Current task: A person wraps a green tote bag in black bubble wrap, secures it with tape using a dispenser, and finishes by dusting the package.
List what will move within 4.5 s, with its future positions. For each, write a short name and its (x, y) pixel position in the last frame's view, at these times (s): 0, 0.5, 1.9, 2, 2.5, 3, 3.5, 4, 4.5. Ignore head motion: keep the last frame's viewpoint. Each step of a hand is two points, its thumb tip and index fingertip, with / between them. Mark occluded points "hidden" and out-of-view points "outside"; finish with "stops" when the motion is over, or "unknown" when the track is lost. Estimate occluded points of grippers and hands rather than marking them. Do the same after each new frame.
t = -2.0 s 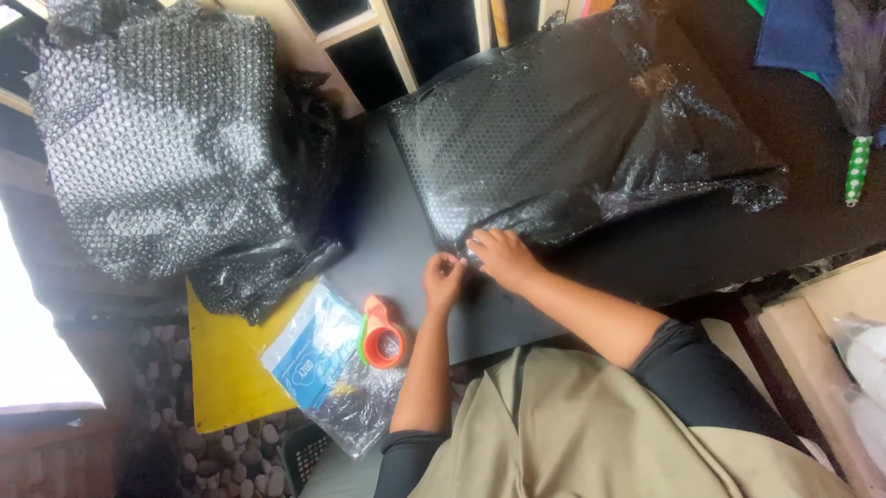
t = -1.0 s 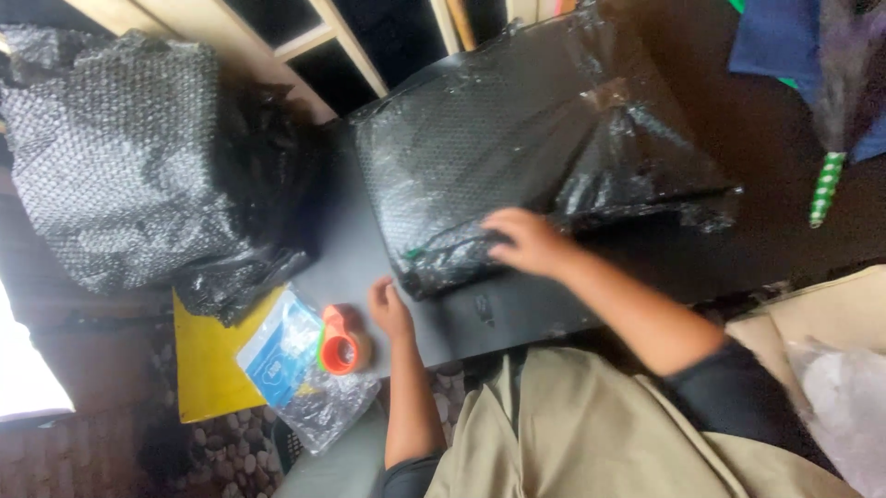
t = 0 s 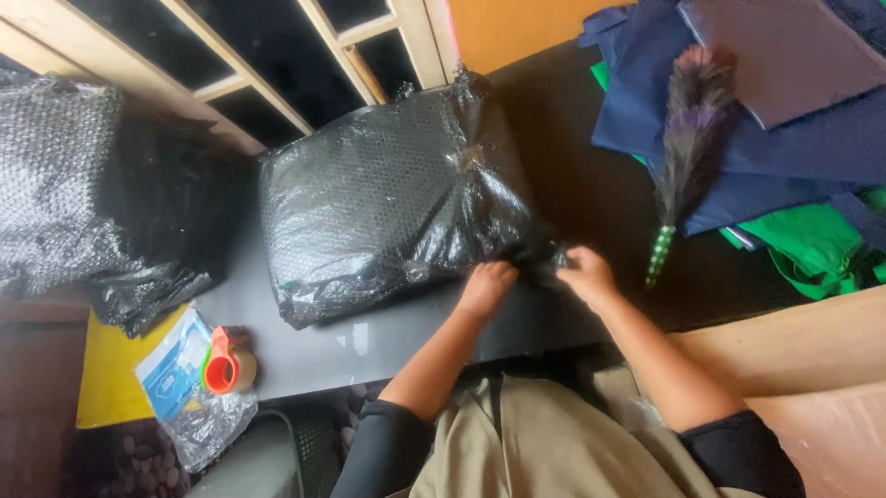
left hand: (511, 280)/(516, 275) (514, 297)/(515, 287) (512, 275)/(511, 281) (510, 272)/(508, 277) (499, 286)/(497, 270) (354, 393)/(349, 395) (413, 387)/(402, 380) (413, 377)/(409, 379) (415, 387)/(412, 391)
right hand: (555, 275)/(566, 253) (523, 308)/(522, 281) (522, 288)/(520, 269) (523, 279)/(523, 268) (516, 263)/(522, 258) stops

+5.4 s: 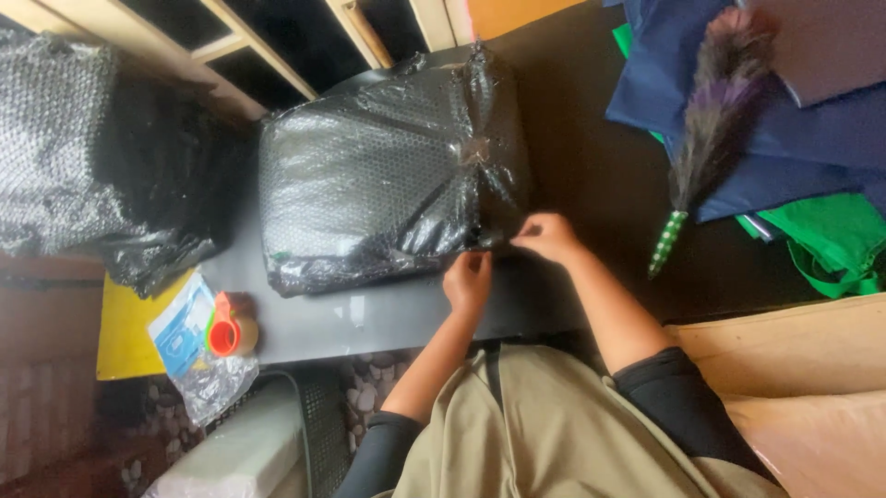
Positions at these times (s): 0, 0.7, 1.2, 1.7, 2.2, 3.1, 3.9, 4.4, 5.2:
feather duster with green handle: (703, 138) (703, 138) (703, 138) (703, 138) (703, 138) (707, 139) (424, 90) (338, 142) (330, 185)
left hand: (488, 257)/(480, 260) (487, 248)/(480, 252) (482, 252)/(482, 255) (335, 289)/(336, 282) (247, 297)/(248, 290) (290, 268)/(271, 254) (293, 272)/(270, 262) stops
right hand: (512, 242)/(520, 237) (492, 275)/(486, 269) (489, 248)/(484, 234) (487, 251)/(488, 227) (556, 248)/(557, 239) (627, 228)/(653, 220) (487, 203)/(494, 195) (387, 202)/(382, 182) (397, 217)/(395, 196)

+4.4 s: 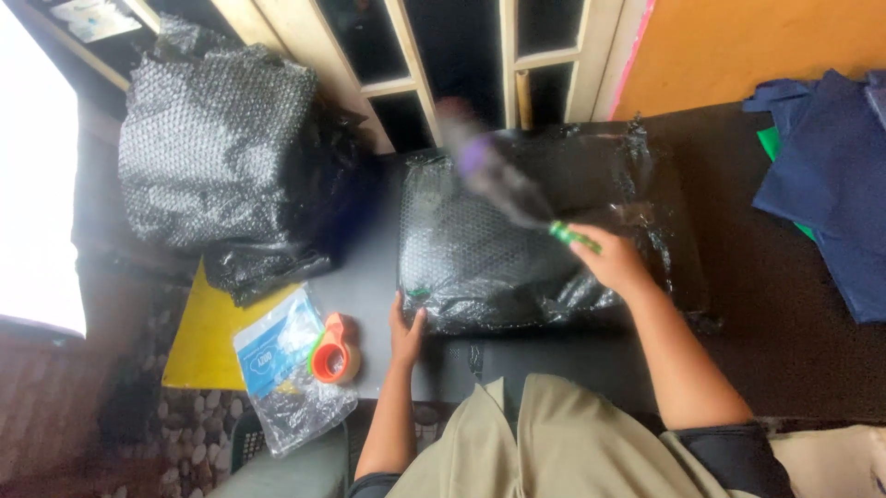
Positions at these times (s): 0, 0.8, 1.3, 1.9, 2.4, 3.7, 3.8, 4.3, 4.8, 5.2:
flat black bubble-wrapped package: (540, 232) (540, 232) (540, 232) (540, 232) (540, 232) (540, 232) (540, 232) (548, 242) (578, 274) (527, 192)
feather duster with green handle: (509, 191) (490, 229) (587, 209) (627, 196) (671, 189) (643, 271) (703, 252) (759, 265) stops
left hand: (423, 311)/(397, 292) (425, 311)/(399, 291) (457, 289)/(430, 257) (484, 287)/(461, 251) (484, 286)/(460, 250) (467, 281)/(442, 251) (442, 279)/(418, 255) (385, 303)/(397, 303) (285, 325)/(304, 292) (403, 274)/(385, 275)
right hand: (575, 254)/(569, 235) (576, 270)/(571, 250) (655, 285)/(656, 268) (658, 290)/(659, 269) (692, 299)/(698, 279) (714, 362)/(717, 341) (738, 354)/(744, 338) (712, 303)/(705, 303) (825, 319)/(868, 236) (650, 258)/(681, 248)

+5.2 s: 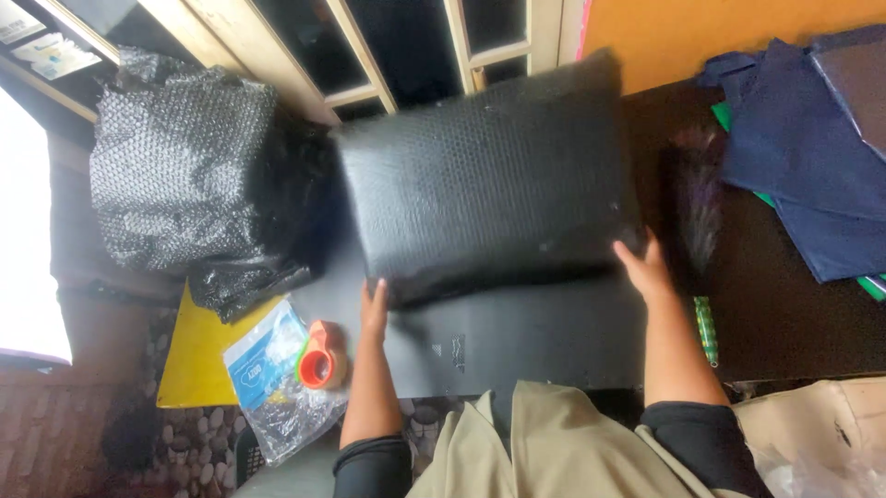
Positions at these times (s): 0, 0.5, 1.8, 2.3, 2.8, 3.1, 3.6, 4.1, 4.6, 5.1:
flat black bubble-wrapped package: (491, 187) (500, 235) (497, 259) stops
feather duster with green handle: (699, 242) (699, 242) (471, 201) (448, 215) (468, 222) (544, 210) (548, 207) (594, 207) (652, 233) (661, 212)
left hand: (381, 277)/(366, 280) (390, 319)/(368, 320) (418, 309)/(392, 285) stops
right hand: (614, 239)/(645, 227) (628, 297)/(656, 287) (561, 274)/(556, 256) (544, 281)/(536, 262) (571, 290)/(566, 273) (631, 293)/(629, 277) (638, 291)/(636, 275) (676, 297)/(674, 281) (736, 323)/(730, 310) (740, 309)/(733, 294)

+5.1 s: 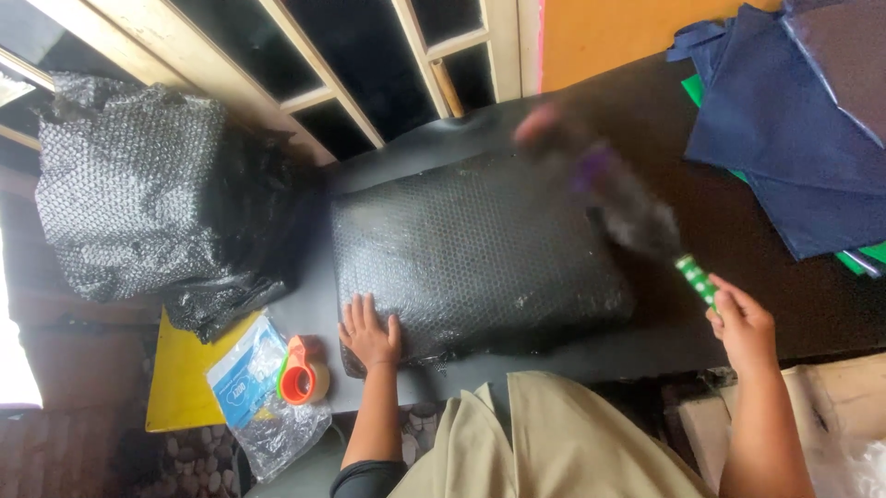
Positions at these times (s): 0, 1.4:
flat black bubble-wrapped package: (473, 260) (468, 309)
left hand: (392, 316)/(369, 294) (394, 479)/(378, 487)
right hand: (717, 294)/(711, 279) (556, 233)/(557, 215)

